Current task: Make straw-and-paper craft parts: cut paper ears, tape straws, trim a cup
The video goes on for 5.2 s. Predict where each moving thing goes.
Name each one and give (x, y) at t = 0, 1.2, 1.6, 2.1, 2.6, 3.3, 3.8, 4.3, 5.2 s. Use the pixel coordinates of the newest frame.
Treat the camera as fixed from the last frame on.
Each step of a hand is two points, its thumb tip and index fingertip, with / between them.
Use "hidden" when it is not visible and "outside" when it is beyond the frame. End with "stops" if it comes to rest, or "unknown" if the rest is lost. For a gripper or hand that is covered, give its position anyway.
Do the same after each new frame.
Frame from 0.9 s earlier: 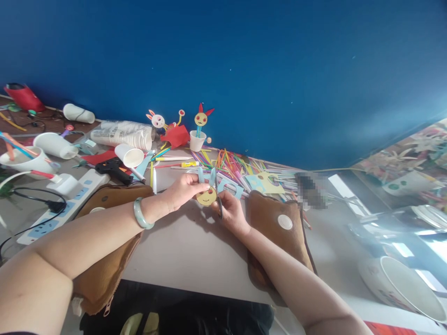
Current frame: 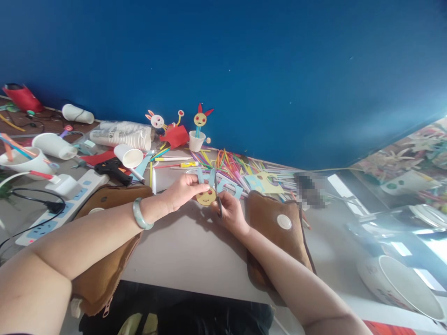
yellow paper face with blue ears: (206, 194) (204, 191) (205, 190) (203, 190) (206, 187) (202, 185) (194, 185) (194, 190) (198, 193)
black-handled scissors: (218, 197) (222, 193) (222, 192) (223, 191) stops
left hand: (213, 187)/(211, 188) (210, 182)/(210, 183) (212, 182)/(211, 183) (210, 182)/(209, 183) (205, 181)/(199, 168) (201, 188)/(196, 179) (199, 165)/(195, 177) (208, 181)/(203, 181) (209, 186)/(202, 185)
right hand: (209, 200)/(218, 205) (214, 197)/(218, 201) (216, 196)/(220, 201) (217, 194)/(219, 201) (218, 193)/(220, 200) (217, 192)/(220, 200) (215, 193)/(219, 199) (216, 192)/(219, 199) (219, 188)/(219, 200)

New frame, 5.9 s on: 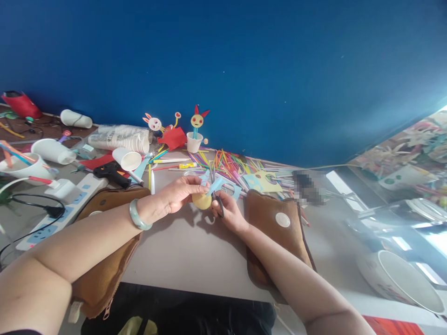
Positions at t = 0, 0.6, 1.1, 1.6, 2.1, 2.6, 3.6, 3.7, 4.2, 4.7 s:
black-handled scissors: (216, 195) (214, 198) (213, 198) (214, 199) (213, 198) (213, 198) (222, 187) (225, 187) (215, 198) (213, 199)
right hand: (212, 200)/(214, 204) (206, 206)/(213, 208) (205, 206)/(212, 208) (204, 207)/(213, 208) (205, 206)/(213, 208) (204, 205)/(213, 208) (215, 190)/(218, 202) (218, 187)/(220, 200) (210, 205)/(215, 206) (206, 211)/(213, 207)

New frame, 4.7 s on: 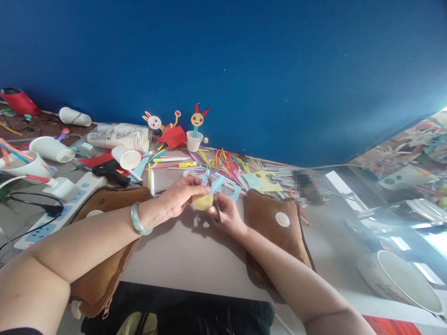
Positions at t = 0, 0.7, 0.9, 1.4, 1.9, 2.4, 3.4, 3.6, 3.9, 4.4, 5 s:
black-handled scissors: (213, 198) (213, 197) (213, 197) (213, 197) (215, 197) (215, 197) (213, 198) (213, 198) (213, 198) (213, 198) (222, 190)
right hand: (206, 210)/(213, 207) (205, 208)/(213, 207) (205, 207)/(214, 207) (205, 206)/(214, 208) (208, 205)/(215, 207) (212, 203)/(213, 205) (204, 207)/(213, 207) (204, 207)/(214, 207) (204, 207)/(214, 207) (204, 206)/(214, 207) (218, 194)/(217, 201)

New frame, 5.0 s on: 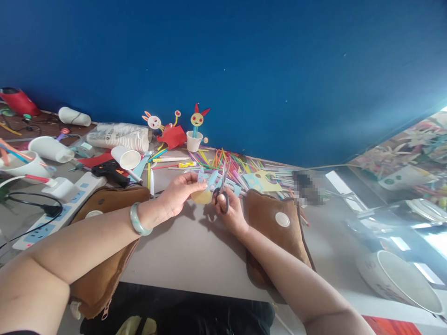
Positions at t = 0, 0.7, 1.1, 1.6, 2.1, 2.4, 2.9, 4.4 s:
black-handled scissors: (221, 190) (214, 197) (214, 197) (213, 197) (213, 197) (212, 197) (213, 197) (224, 187)
right hand: (218, 194)/(216, 201) (209, 202)/(213, 206) (210, 203)/(214, 206) (208, 204)/(214, 206) (204, 205)/(214, 206) (204, 205)/(214, 207) (204, 205)/(214, 207) (215, 191)/(219, 199)

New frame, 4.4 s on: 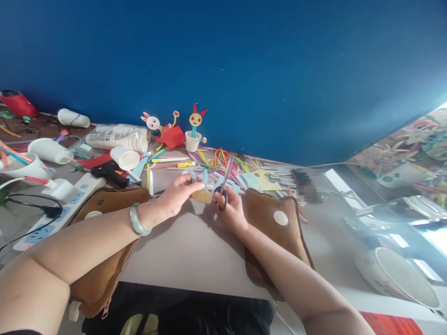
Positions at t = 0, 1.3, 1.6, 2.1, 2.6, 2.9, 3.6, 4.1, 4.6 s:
yellow paper face with blue ears: (203, 194) (212, 197) (211, 195) (204, 196) (204, 195) (204, 197) stops
black-handled scissors: (223, 187) (223, 194) (222, 199) (233, 186) (214, 200) stops
left hand: (207, 184)/(204, 185) (215, 206)/(217, 193) (214, 194)/(213, 191) (209, 184)/(204, 188) (208, 184)/(204, 187) (209, 186)/(203, 188) stops
right hand: (214, 191)/(218, 200) (209, 198)/(223, 198) (205, 204)/(219, 200) (224, 183)/(225, 191) (201, 205)/(212, 203) (202, 205)/(212, 204) (203, 205)/(214, 206) stops

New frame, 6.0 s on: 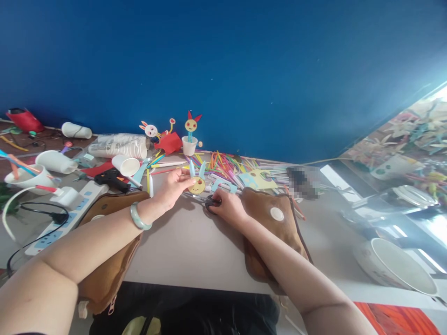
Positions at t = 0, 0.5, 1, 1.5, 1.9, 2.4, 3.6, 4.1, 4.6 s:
black-handled scissors: (208, 202) (209, 201) (216, 188) (218, 187) (217, 187) (215, 189) (212, 192) (211, 192) (214, 190)
right hand: (211, 207)/(215, 202) (211, 207)/(211, 200) (209, 191)/(215, 187) (212, 191)/(216, 186) (213, 188)/(215, 189) (210, 190)/(212, 189) (206, 194)/(209, 192) (205, 194)/(209, 193) (208, 192)/(212, 189)

